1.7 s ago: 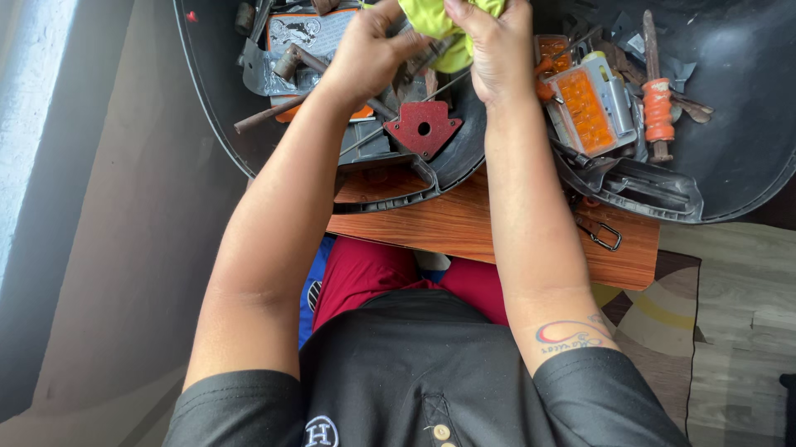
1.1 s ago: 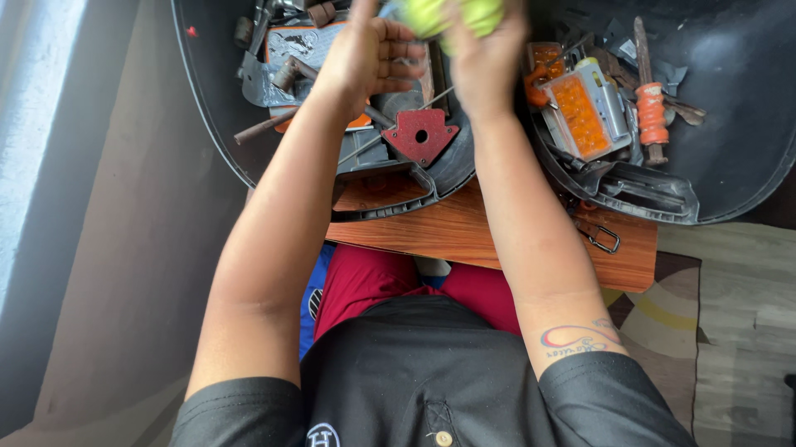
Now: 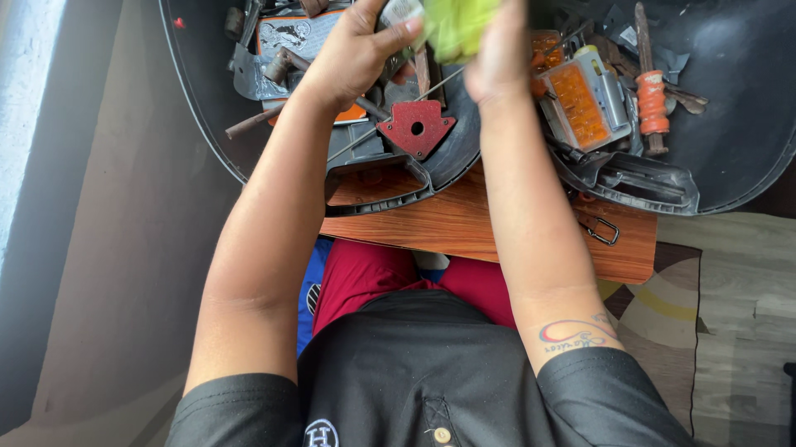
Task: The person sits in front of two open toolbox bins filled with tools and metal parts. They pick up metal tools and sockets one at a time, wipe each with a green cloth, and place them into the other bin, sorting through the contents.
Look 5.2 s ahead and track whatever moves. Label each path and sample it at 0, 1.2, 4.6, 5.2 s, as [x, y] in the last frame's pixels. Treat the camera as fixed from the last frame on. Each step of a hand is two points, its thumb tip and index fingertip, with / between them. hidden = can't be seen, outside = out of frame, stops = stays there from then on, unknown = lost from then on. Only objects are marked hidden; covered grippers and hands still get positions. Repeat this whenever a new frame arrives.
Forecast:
green cloth: [458, 25] [506, 22] [463, 49] [478, 24]
clear plastic packet of metal parts: [403, 17] [428, 28] [435, 43] [431, 41]
L-shaped socket wrench: [296, 62] [296, 62] [335, 119] [322, 140]
grey plastic bag of hardware: [256, 75] [256, 75] [252, 78] [319, 95]
left hand: [418, 21]/[421, 18] [442, 43]/outside [333, 103]/[325, 101] [272, 54]/[264, 33]
right hand: outside outside [484, 1]/[491, 14] outside/[465, 6]

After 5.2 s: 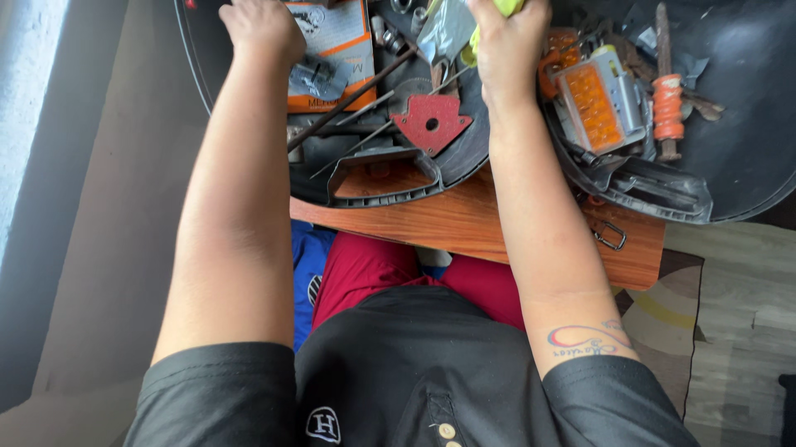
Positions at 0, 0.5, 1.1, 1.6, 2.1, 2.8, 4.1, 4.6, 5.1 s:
green cloth: [495, 15] [495, 13] [490, 12] [496, 8] [486, 15] [480, 8] outside [385, 51] [384, 54]
clear plastic packet of metal parts: [445, 30] [444, 30] [440, 32] [444, 27] [444, 28] [436, 35] [423, 46] [420, 101] [412, 97]
orange and white MEHOL box: [333, 50] [333, 50] [333, 50] [333, 50] [333, 50] [345, 39] [277, 37] [173, 7] hidden
left hand: [280, 35]/[273, 13] [287, 53]/[277, 47] [322, 49]/[283, 25] [314, 44]/[265, 4] [300, 30]/[296, 38] [312, 19]/[300, 15] outside/[245, 1] [271, 1]/[276, 7] outside
right hand: outside outside outside outside outside outside [423, 11]/outside [397, 64]/outside [386, 55]/outside

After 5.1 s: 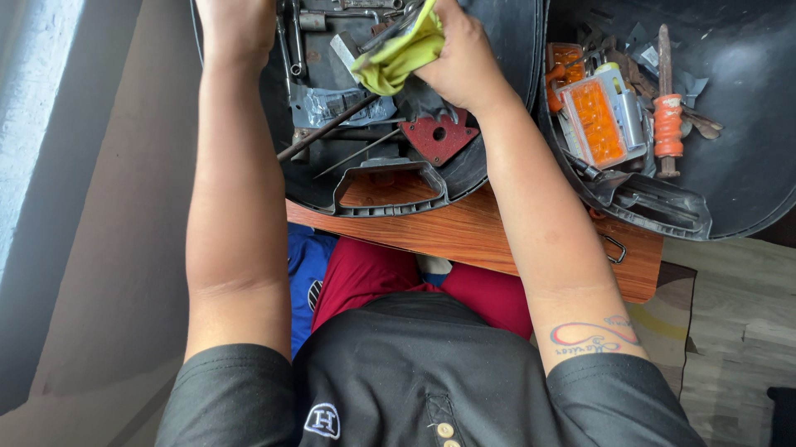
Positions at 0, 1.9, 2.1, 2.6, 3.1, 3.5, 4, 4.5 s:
green cloth: [400, 57] [506, 32] [500, 35] [498, 19] [416, 26] [490, 5] [497, 17] [443, 13]
clear plastic packet of metal parts: [425, 99] [467, 26] [462, 33] [434, 35] [420, 105] [431, 64] [429, 80] [427, 79]
orange and white MEHOL box: hidden hidden [344, 41] [327, 31] stops
right hand: [401, 58]/[414, 2] outside outside/[519, 9] outside [410, 45]/[432, 0] outside [449, 14]/[449, 10] [444, 25]/[450, 12]

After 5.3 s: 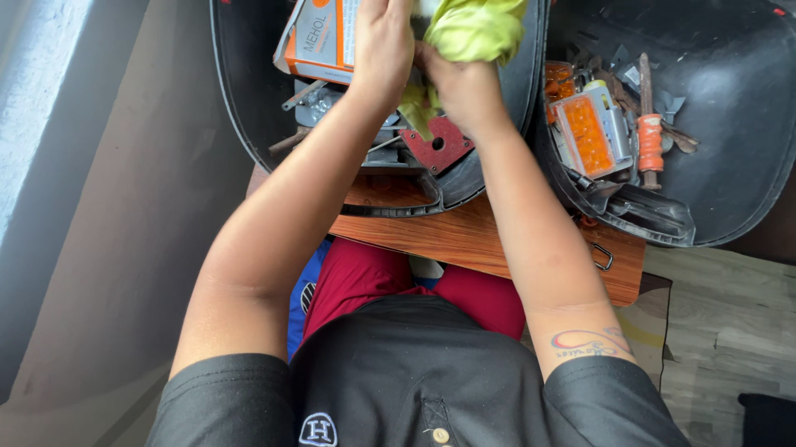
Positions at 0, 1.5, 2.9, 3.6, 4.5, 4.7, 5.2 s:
green cloth: [473, 32] [566, 40] [441, 35] [432, 40] [464, 37] [477, 29] [517, 27]
clear plastic packet of metal parts: [420, 27] [431, 42] [394, 66] hidden [415, 111] [437, 69] [441, 54]
left hand: outside outside/[444, 52] outside/[417, 4] [416, 8]/[428, 10] [431, 89]/[435, 84] [453, 91]/[465, 69] [459, 49]/[457, 1]
right hand: [420, 46]/[421, 38] [573, 8]/outside [418, 54]/[417, 28] [419, 47]/[419, 28] [431, 39]/[435, 24] [464, 27]/[462, 29] [521, 9]/outside

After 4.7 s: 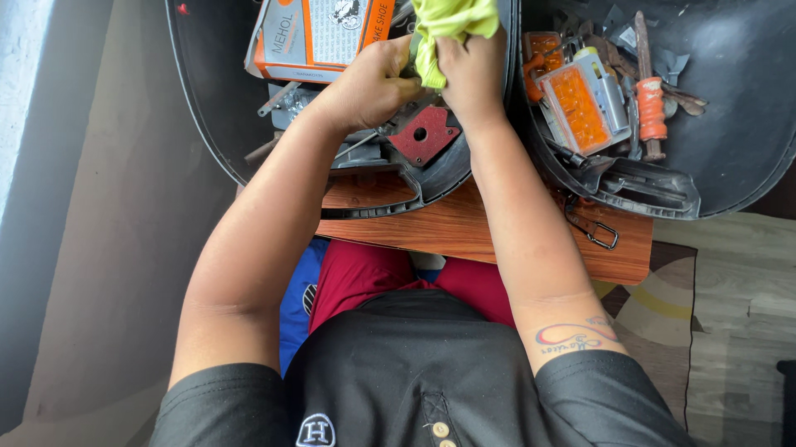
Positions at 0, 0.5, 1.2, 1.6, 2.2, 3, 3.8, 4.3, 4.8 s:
green cloth: [451, 22] [491, 16] [494, 27] [500, 26] [379, 70] [428, 76] [453, 53] [429, 46] [434, 37]
clear plastic packet of metal parts: [412, 68] [414, 53] [400, 54] [401, 55] [349, 28] [389, 43] [387, 61] [386, 72] [374, 54]
left hand: [430, 89]/[441, 65] [430, 46]/outside outside/[387, 9] outside outside outside unknown
right hand: [437, 21]/[436, 24] outside [548, 9]/outside [522, 4]/[498, 10] [369, 89]/[362, 54] [385, 65]/[394, 23] [493, 7]/outside [395, 47]/[400, 28] [432, 26]/[419, 24]

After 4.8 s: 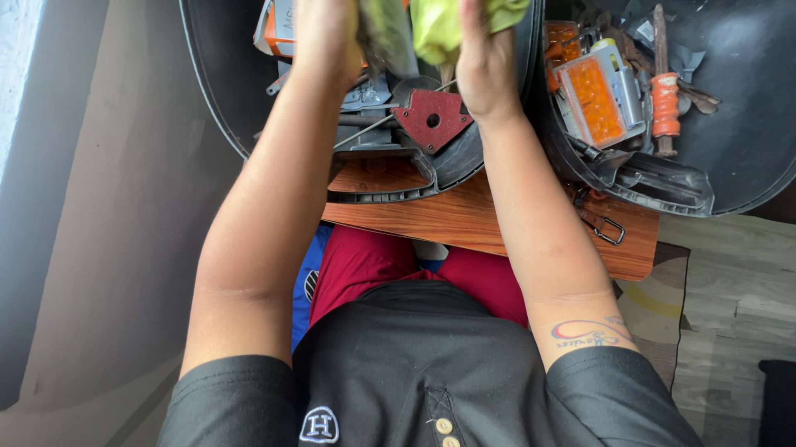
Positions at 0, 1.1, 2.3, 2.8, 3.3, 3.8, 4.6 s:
green cloth: [454, 22] [431, 23] [472, 8] [388, 19] [494, 19] [489, 24] [454, 54]
clear plastic packet of metal parts: [388, 37] [382, 99] [427, 72] [427, 56] [428, 40] [441, 41] hidden
left hand: outside [437, 48]/[433, 15] [460, 36]/outside outside [430, 9]/outside [442, 53]/[460, 15] unknown
right hand: [454, 10]/[438, 7] [406, 29]/[413, 8] [439, 8]/outside [430, 28]/[418, 8] outside outside [463, 2]/[436, 4]

